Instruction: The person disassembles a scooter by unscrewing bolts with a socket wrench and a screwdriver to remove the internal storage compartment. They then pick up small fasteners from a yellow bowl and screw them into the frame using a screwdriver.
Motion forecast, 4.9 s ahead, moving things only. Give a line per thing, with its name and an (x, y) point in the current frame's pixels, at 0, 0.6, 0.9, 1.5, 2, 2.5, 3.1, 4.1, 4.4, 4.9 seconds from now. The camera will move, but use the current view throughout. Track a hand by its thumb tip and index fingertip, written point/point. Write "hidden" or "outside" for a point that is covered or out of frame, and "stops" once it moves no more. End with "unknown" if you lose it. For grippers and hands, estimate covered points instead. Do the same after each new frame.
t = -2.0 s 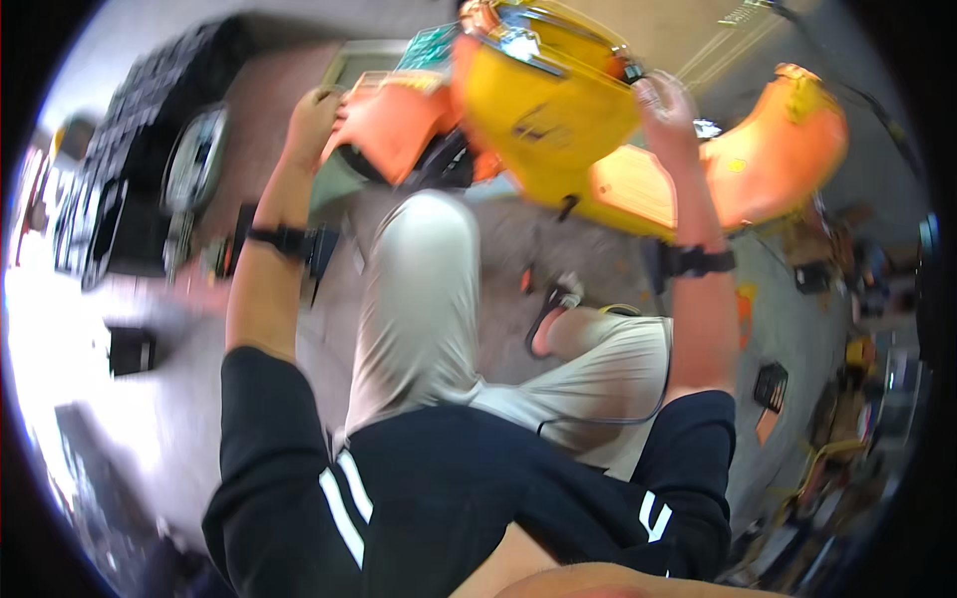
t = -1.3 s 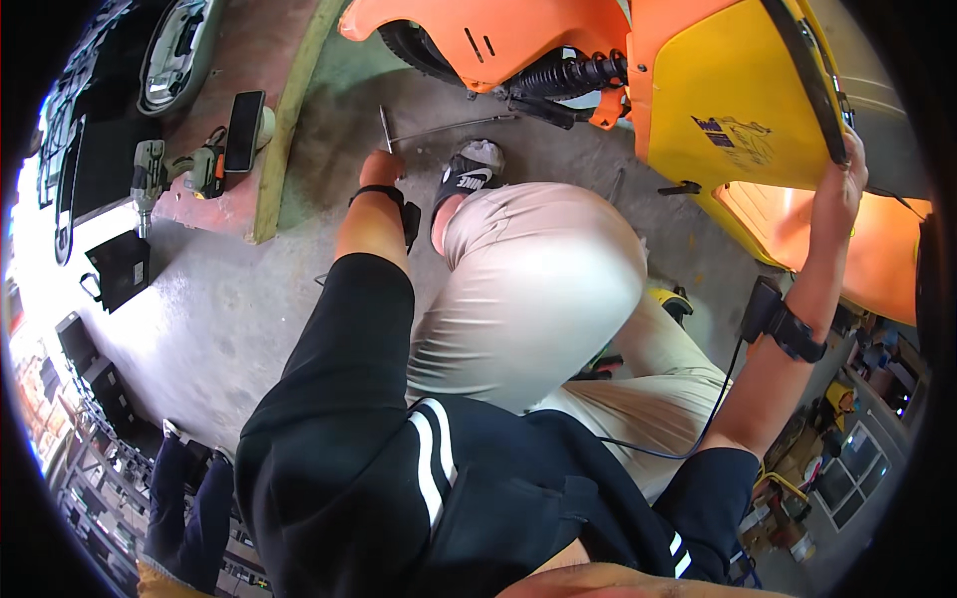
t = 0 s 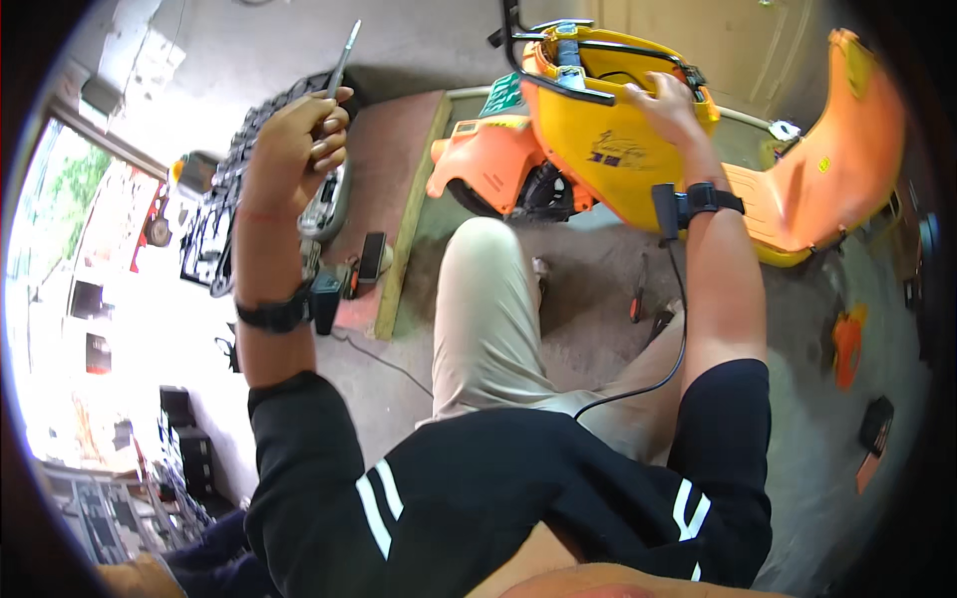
T-handle socket wrench: (338, 72) (659, 30) (704, 34) (605, 16) outside outside (759, 150) (718, 131) (695, 132) (674, 118)
yellow and orange scooter: (636, 157) (636, 157) (636, 157) (636, 157) (636, 157) (636, 157) (634, 155) (613, 160) (582, 171) (558, 169)
left hand: (324, 105)/(342, 101) outside (507, 75)/(520, 76) (525, 78)/(522, 76) (533, 78)/(529, 65) (546, 72)/(518, 46) (503, 44)/(505, 47) (478, 45)/(473, 53) (440, 60)/(438, 68) (420, 62)/(418, 69)
right hand: (617, 83)/(638, 71) (653, 55)/(637, 62) (670, 31)/(646, 28) outside outside/(539, 6) (579, 8)/(573, 18) (719, 153)/(721, 127) (698, 135)/(686, 118) (673, 143)/(660, 121) (655, 145)/(643, 118)

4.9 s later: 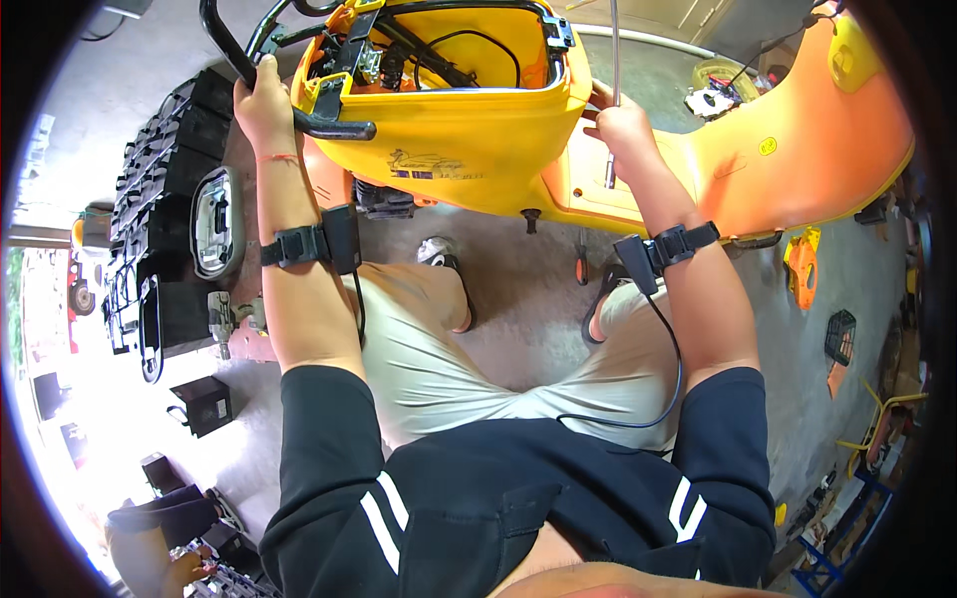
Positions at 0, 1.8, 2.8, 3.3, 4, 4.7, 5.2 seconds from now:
T-handle socket wrench: (616, 72) hidden (345, 54) (303, 65) (275, 90) outside outside
yellow and orange scooter: (471, 157) (461, 130) stops
small low stool: hidden hidden (500, 400) (490, 353) hidden hidden (448, 167)
left hand: (269, 59)/(269, 68) (248, 107)/(297, 73) (303, 51)/(267, 3) outside/(209, 33) (213, 22)/outside outside (383, 51)/(375, 30)
right hand: (598, 117)/(579, 80) (528, 401)/(519, 400) (512, 429)/(511, 441) (509, 399)/(510, 406) (475, 241)/(472, 236) outside outside

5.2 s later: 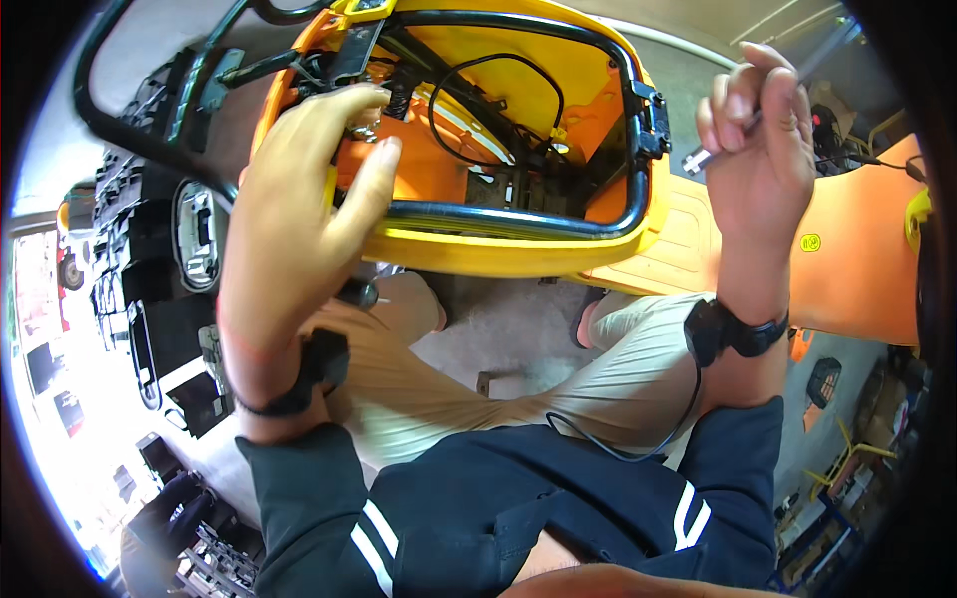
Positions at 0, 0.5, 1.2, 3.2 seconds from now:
T-handle socket wrench: (800, 78) (747, 77) (666, 124) hidden
left hand: (389, 152)/(374, 100) (382, 220)/(375, 200) (381, 209)/(367, 212) (354, 235)/(355, 206)
right hand: (797, 87)/(744, 43) (754, 91)/(704, 54) (734, 91)/(678, 54) (873, 96)/(862, 96)

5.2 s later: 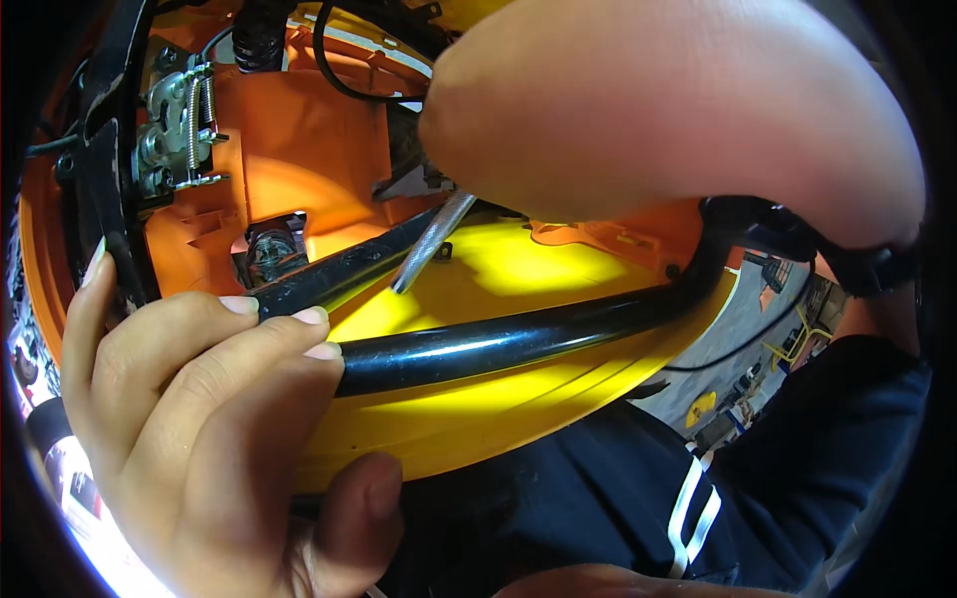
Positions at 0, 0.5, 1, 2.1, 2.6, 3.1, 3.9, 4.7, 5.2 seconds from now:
T-handle socket wrench: (453, 212) (458, 262) (489, 231) (491, 217) (485, 216) (520, 229) hidden hidden hidden
left hand: (323, 384)/(266, 323) (326, 431)/(272, 368) (340, 450)/(272, 378) (361, 461)/(316, 397) (317, 462)/(279, 400) (339, 490)/(285, 413) (379, 455)/(331, 383) (353, 460)/(305, 373) (407, 430)/(363, 359)
right hand: (605, 93)/(584, 90) (415, 303)/(433, 257) (423, 295)/(441, 254) (528, 243)/(535, 211) (583, 223)/(583, 196) (624, 210)/(621, 192) unknown

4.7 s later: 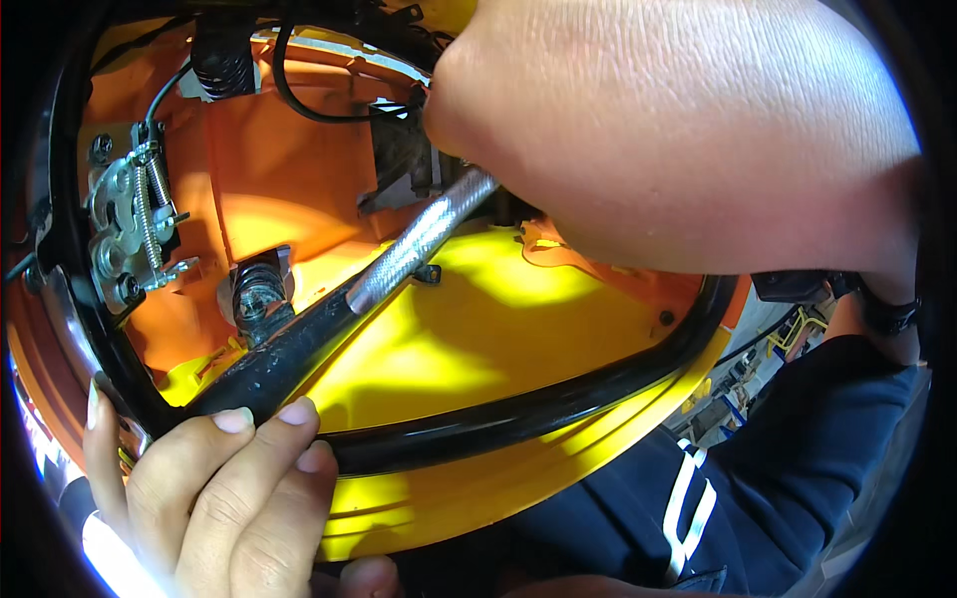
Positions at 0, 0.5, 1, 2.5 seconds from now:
left hand: (342, 520)/(271, 428) (397, 474)/(335, 401) (371, 447)/(318, 379) (320, 539)/(239, 462)

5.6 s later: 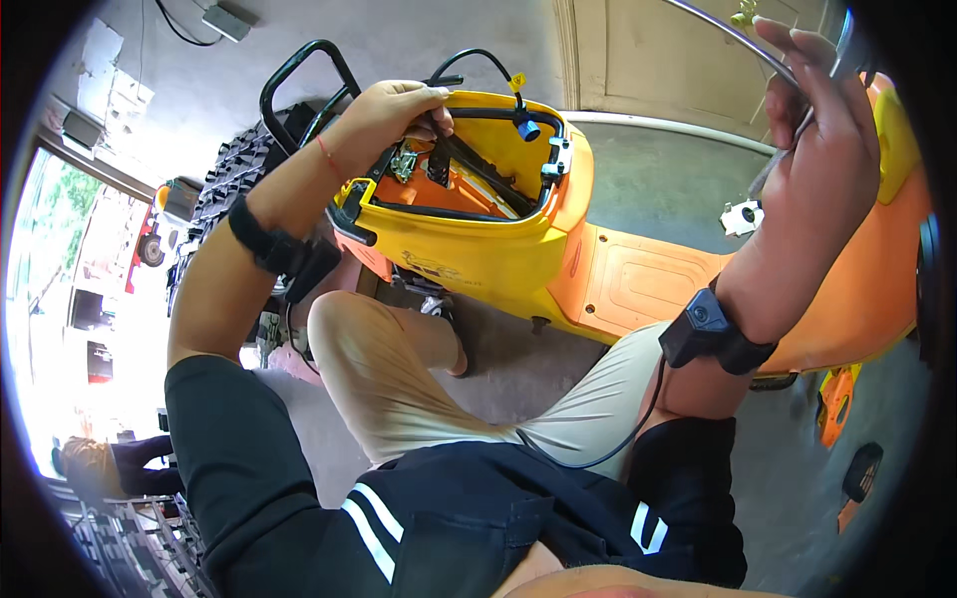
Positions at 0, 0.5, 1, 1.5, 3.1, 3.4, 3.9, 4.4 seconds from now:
T-handle socket wrench: (725, 27) (689, 8) (470, 104) (347, 75) (280, 148) (305, 132) (280, 134) (265, 138)
black cable with connector: (476, 52) (460, 101) (476, 90) (476, 90) (476, 90) (476, 90) (476, 90) hidden
left hand: (440, 88)/(444, 114) (452, 71)/(448, 82) (351, 118)/(347, 83) (352, 128)/(367, 134) (289, 144)/(308, 140) (306, 131)/(326, 131) (293, 122)/(309, 119) (272, 126)/(285, 125)
right hand: (808, 59)/(789, 32) (778, 49)/(762, 27) (584, 43)/(558, 36) outside unknown

